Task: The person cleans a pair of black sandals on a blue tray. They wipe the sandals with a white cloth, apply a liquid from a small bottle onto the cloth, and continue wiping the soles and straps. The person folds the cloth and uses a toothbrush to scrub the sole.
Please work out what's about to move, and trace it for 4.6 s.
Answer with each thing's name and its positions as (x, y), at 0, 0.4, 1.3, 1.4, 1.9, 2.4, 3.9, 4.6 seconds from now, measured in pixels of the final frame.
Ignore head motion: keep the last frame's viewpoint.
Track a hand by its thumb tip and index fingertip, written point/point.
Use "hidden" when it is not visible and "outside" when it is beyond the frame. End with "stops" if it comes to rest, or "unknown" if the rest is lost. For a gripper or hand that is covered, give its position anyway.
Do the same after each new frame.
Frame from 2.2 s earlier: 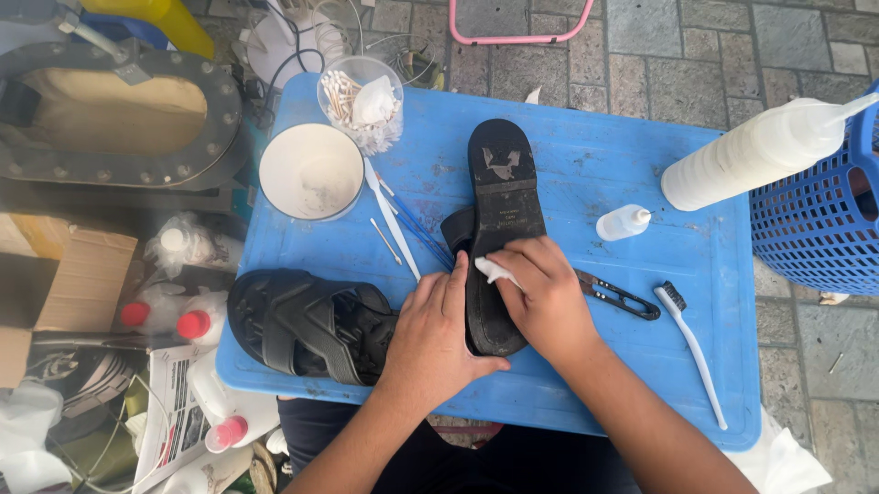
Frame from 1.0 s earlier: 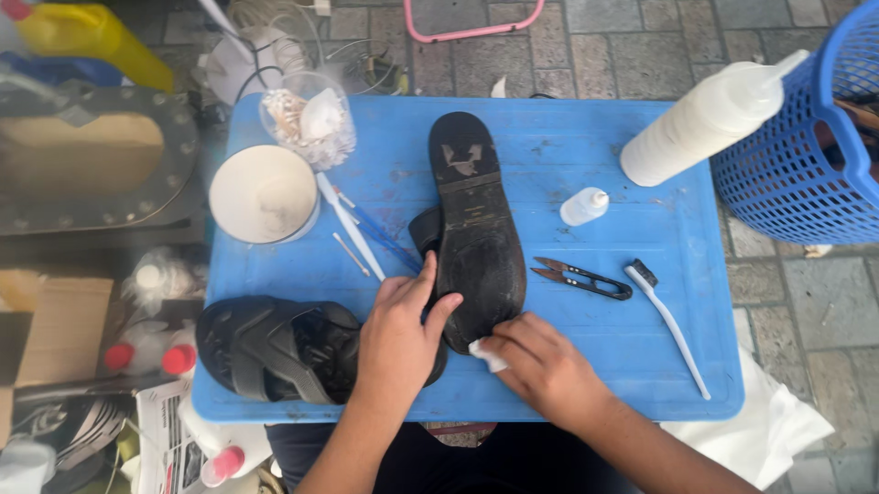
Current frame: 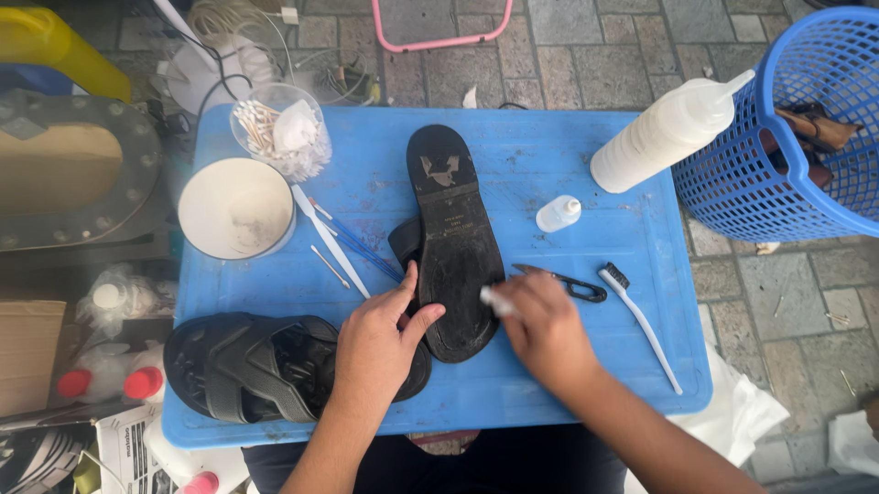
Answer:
small white cloth: (494, 299) (497, 286) (471, 339) (482, 318) (476, 328) (484, 317) (467, 346) (488, 306)
right hand: (500, 315)/(491, 294) (508, 293)/(499, 274) (490, 346)/(476, 323) (494, 333)/(483, 310) (487, 340)/(480, 317) (493, 336)/(481, 312) (493, 344)/(472, 331) (510, 320)/(483, 305)

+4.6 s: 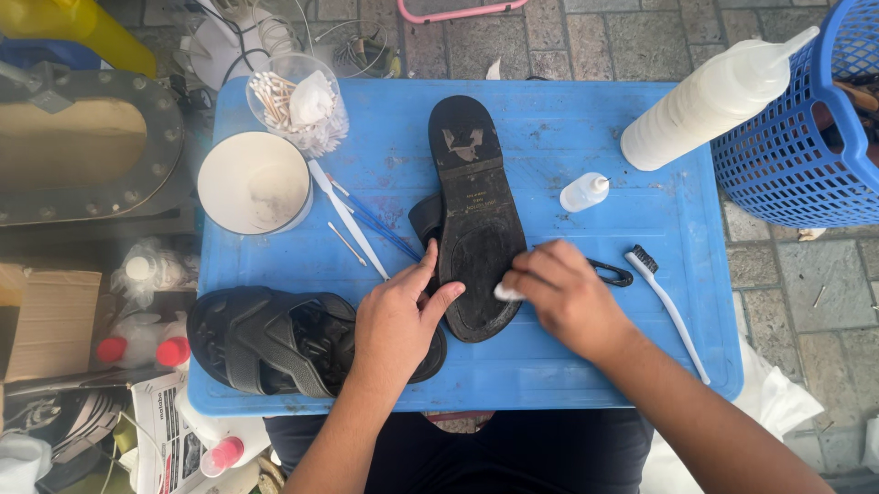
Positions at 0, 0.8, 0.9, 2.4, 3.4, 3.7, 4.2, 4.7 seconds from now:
black sandal with worn sole: (477, 217) (478, 215) (479, 214) (482, 241) (483, 247) (482, 246) (483, 252) (483, 256)
small white cloth: (507, 291) (520, 286) (523, 282) (529, 262) (492, 269) (474, 288) (480, 290) (497, 266)
left hand: (467, 288)/(436, 242) (466, 287)/(436, 242) (466, 287)/(437, 242) (488, 257)/(434, 197) (469, 240)/(455, 247) (470, 241)/(463, 238) (471, 246)/(463, 246) (470, 250)/(464, 253)
right hand: (529, 306)/(502, 290) (533, 304)/(524, 283) (534, 298)/(527, 276) (528, 273)/(533, 261) (499, 269)/(499, 260) (489, 284)/(483, 270) (480, 292)/(485, 279) (492, 273)/(495, 264)

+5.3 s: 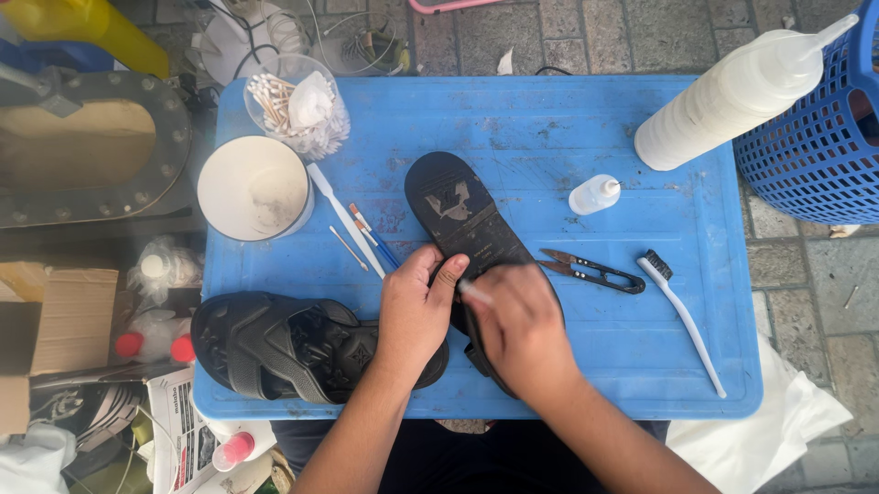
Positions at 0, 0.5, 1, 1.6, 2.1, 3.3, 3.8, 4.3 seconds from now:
black sandal with worn sole: (485, 263) (490, 266) (488, 265) (477, 277) (481, 284) (478, 302) (481, 308) (459, 301)
black cross-strap sandal: (305, 349) (305, 349) (305, 349) (305, 349) (305, 376) (517, 112) (500, 111) (500, 111)
small white cloth: (475, 292) (495, 282) (486, 286) (533, 291) (528, 296) (524, 298) (540, 292) (557, 277)
left hand: (467, 254)/(458, 258) (468, 256)/(459, 266) (471, 254)/(457, 266) (445, 278)/(425, 250) (262, 384)/(249, 335) (519, 84)/(543, 101) (440, 362)/(507, 248) (450, 374)/(449, 239)
right hand: (480, 295)/(479, 283) (492, 291)/(490, 283) (487, 293)/(483, 285) (524, 285)/(533, 278) (515, 291)/(527, 284) (516, 298)/(522, 291) (530, 287)/(537, 278) (538, 278)/(546, 261)

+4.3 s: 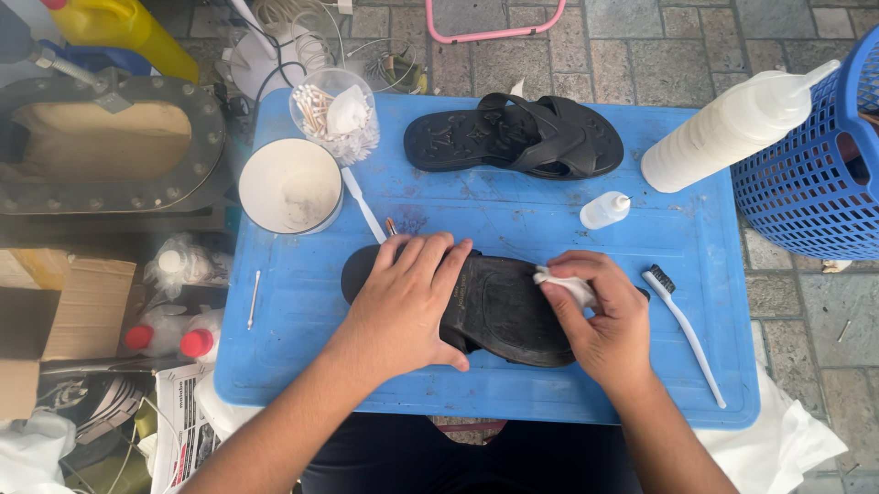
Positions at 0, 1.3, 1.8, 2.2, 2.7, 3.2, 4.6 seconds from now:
black sandal with worn sole: (474, 303) (478, 303) (473, 307) (456, 297) (487, 307) (480, 309) (476, 304)
small white cloth: (564, 285) (476, 328) (521, 283) (511, 311) (430, 248) (433, 255) hidden
black thread snips: (641, 294) (641, 294) (641, 294) (641, 294) (595, 273) (538, 290) (548, 295)
left hand: (462, 374)/(467, 246) (469, 370)/(470, 260) (479, 343)/(468, 259) (522, 324)/(531, 282) (452, 317)/(463, 262) (459, 353)/(471, 262) (459, 347)/(470, 264)
right hand: (547, 286)/(555, 270) (487, 336)/(476, 316) (516, 291)/(516, 274) (530, 313)/(535, 298) (597, 288)/(602, 261) (547, 306)/(556, 283) (534, 302)/(573, 306)

